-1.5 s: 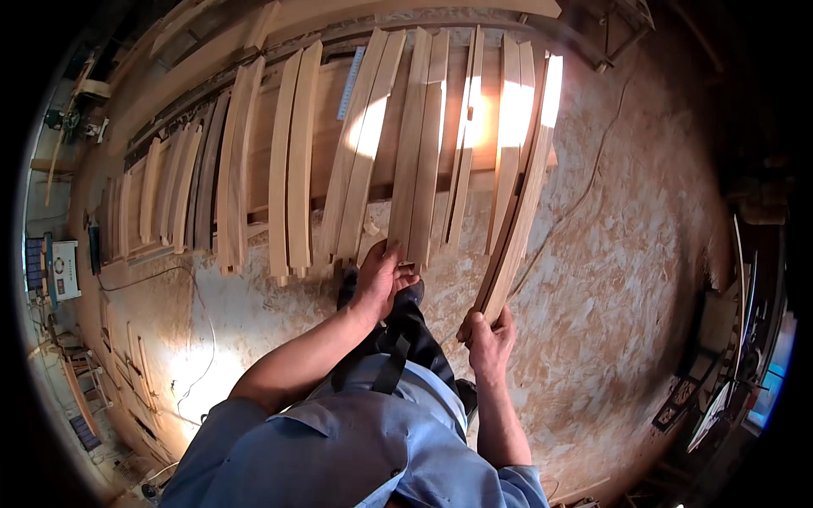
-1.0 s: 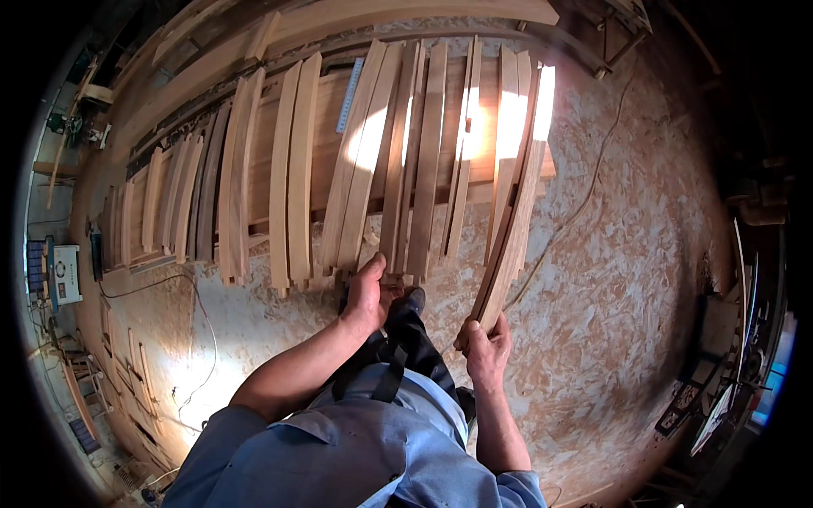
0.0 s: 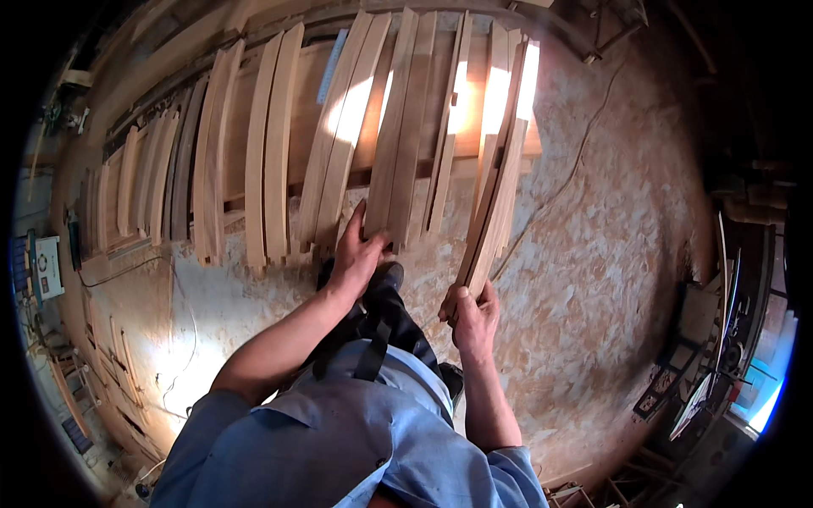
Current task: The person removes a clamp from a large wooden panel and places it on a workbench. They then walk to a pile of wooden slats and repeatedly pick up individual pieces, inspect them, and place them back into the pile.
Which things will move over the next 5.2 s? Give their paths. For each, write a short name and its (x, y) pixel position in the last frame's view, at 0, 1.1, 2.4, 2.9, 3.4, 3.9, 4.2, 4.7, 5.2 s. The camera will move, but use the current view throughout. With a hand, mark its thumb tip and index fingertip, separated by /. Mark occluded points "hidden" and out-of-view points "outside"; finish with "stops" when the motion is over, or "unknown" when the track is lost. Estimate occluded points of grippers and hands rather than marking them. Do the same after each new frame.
brown grooved wooden slat: (503, 175) (500, 177) (449, 137) (398, 133) (399, 138) (402, 144) (405, 147) (468, 145) (386, 180)
light grooved wooden slat: (448, 124) (449, 156) (339, 170) (285, 173) (199, 163) stops
pair of brown wooden slats: (401, 130) (365, 115) stops
left hand: (386, 233)/(366, 205) (428, 248)/(430, 208) (420, 271)/(420, 241) (391, 256)/(395, 234) (367, 273)/(364, 252) (271, 279)/(283, 276) (251, 258)/(273, 257) (263, 239)/(278, 236) (281, 232)/(293, 229)
right hand: (460, 286)/(459, 285) (460, 294)/(458, 293) (428, 281)/(438, 258) (402, 266)/(412, 250) (408, 259)/(416, 244) (416, 255)/(423, 242) (425, 259)/(426, 248) (440, 299)/(440, 285) (370, 317)/(366, 322)

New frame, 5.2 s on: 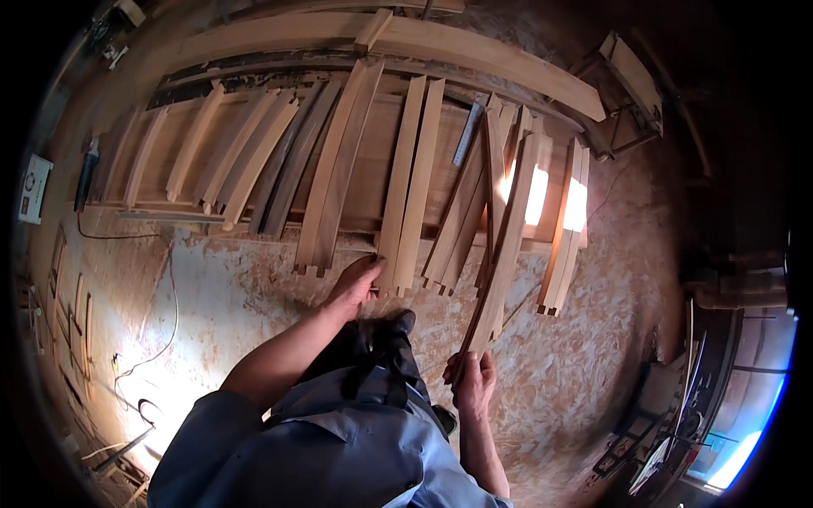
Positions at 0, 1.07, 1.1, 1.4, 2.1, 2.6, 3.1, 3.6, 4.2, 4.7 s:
brown grooved wooden slat: (508, 248) (444, 227) (444, 229) (432, 212) (421, 217) (419, 217) (420, 219) (417, 212) (419, 210) (422, 218)
pair of pale wooden slats: (410, 184) (406, 194) (406, 195) (402, 197) (392, 198) (390, 197) (392, 197) (393, 198) (390, 193) (389, 191)
left hand: (383, 263)/(388, 263) (392, 282)/(384, 276) (391, 283)/(382, 277) (382, 289)/(376, 281) (374, 291)/(376, 286) (371, 294)/(376, 287) (380, 292)/(382, 283) (377, 297)/(370, 289) (368, 291)/(373, 279) (368, 278)/(368, 268)
right hand: (474, 350)/(463, 355) (441, 320)/(426, 325) (439, 318)/(425, 323) (421, 307)/(408, 308) (412, 297)/(395, 306) (410, 296)/(391, 296) (412, 294)/(391, 292) (384, 300)/(385, 293) (386, 299)/(387, 294) (400, 296)/(391, 297)

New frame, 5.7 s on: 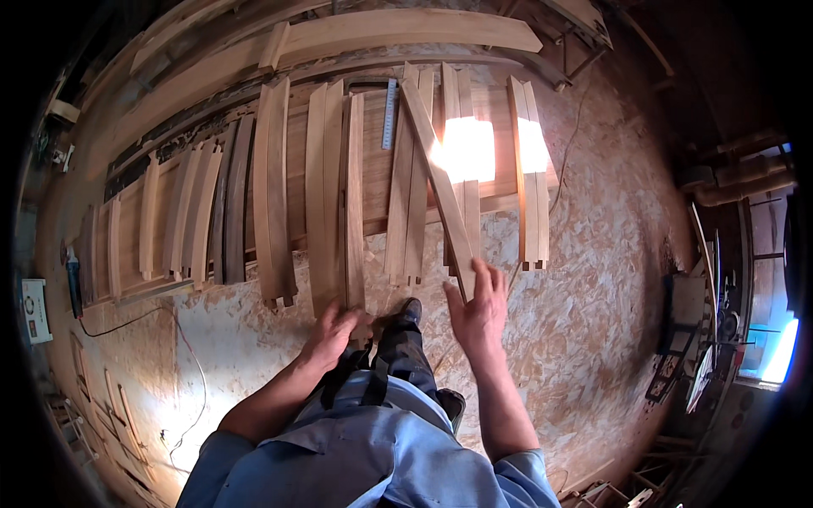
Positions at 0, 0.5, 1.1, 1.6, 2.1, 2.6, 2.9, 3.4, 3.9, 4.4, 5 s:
brown grooved wooden slat: (354, 203) (356, 204) (376, 204) (367, 184) (361, 149) (370, 149) (369, 156) stops
light grooved wooden slat: (443, 188) (445, 191) (453, 189) (502, 180) (496, 175) stops
left hand: (358, 311)/(360, 304) (363, 305)/(364, 310) (379, 295)/(381, 294) (367, 259)/(373, 260) (376, 232)/(341, 220) (370, 239)/(350, 214) (467, 271)/(461, 242) (534, 259)/(517, 229) (509, 245)/(523, 246) stops
right hand: (446, 289)/(473, 261) (467, 277)/(465, 286) (481, 281)/(467, 295) (499, 258)/(494, 265) (482, 258)/(505, 238) (538, 280)/(540, 273) (541, 245)/(539, 240) (538, 246)/(529, 235) (543, 255)/(530, 252) stops

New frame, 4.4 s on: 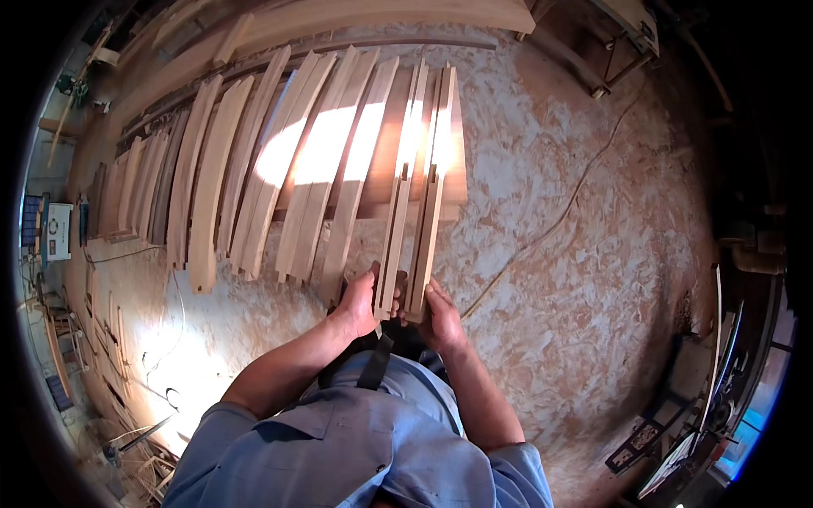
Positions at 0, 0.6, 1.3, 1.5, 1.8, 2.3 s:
pale mortised wooden slat: (401, 190) (404, 191) (412, 172) (416, 158) (417, 157) (408, 165)
pale mortised wooden slat: (433, 193) (434, 194) (435, 170) (441, 155) (442, 153) (425, 162)
left hand: (375, 261)/(403, 275) (376, 262)/(406, 268) (415, 268)/(411, 265) (435, 262)/(427, 254) (439, 260)/(426, 248) (273, 277)/(272, 261)
right hand: (429, 282)/(408, 277) (429, 284)/(411, 274) (428, 282)/(434, 265) (435, 272)/(443, 251) (447, 265)/(458, 245) (434, 302)/(434, 286)

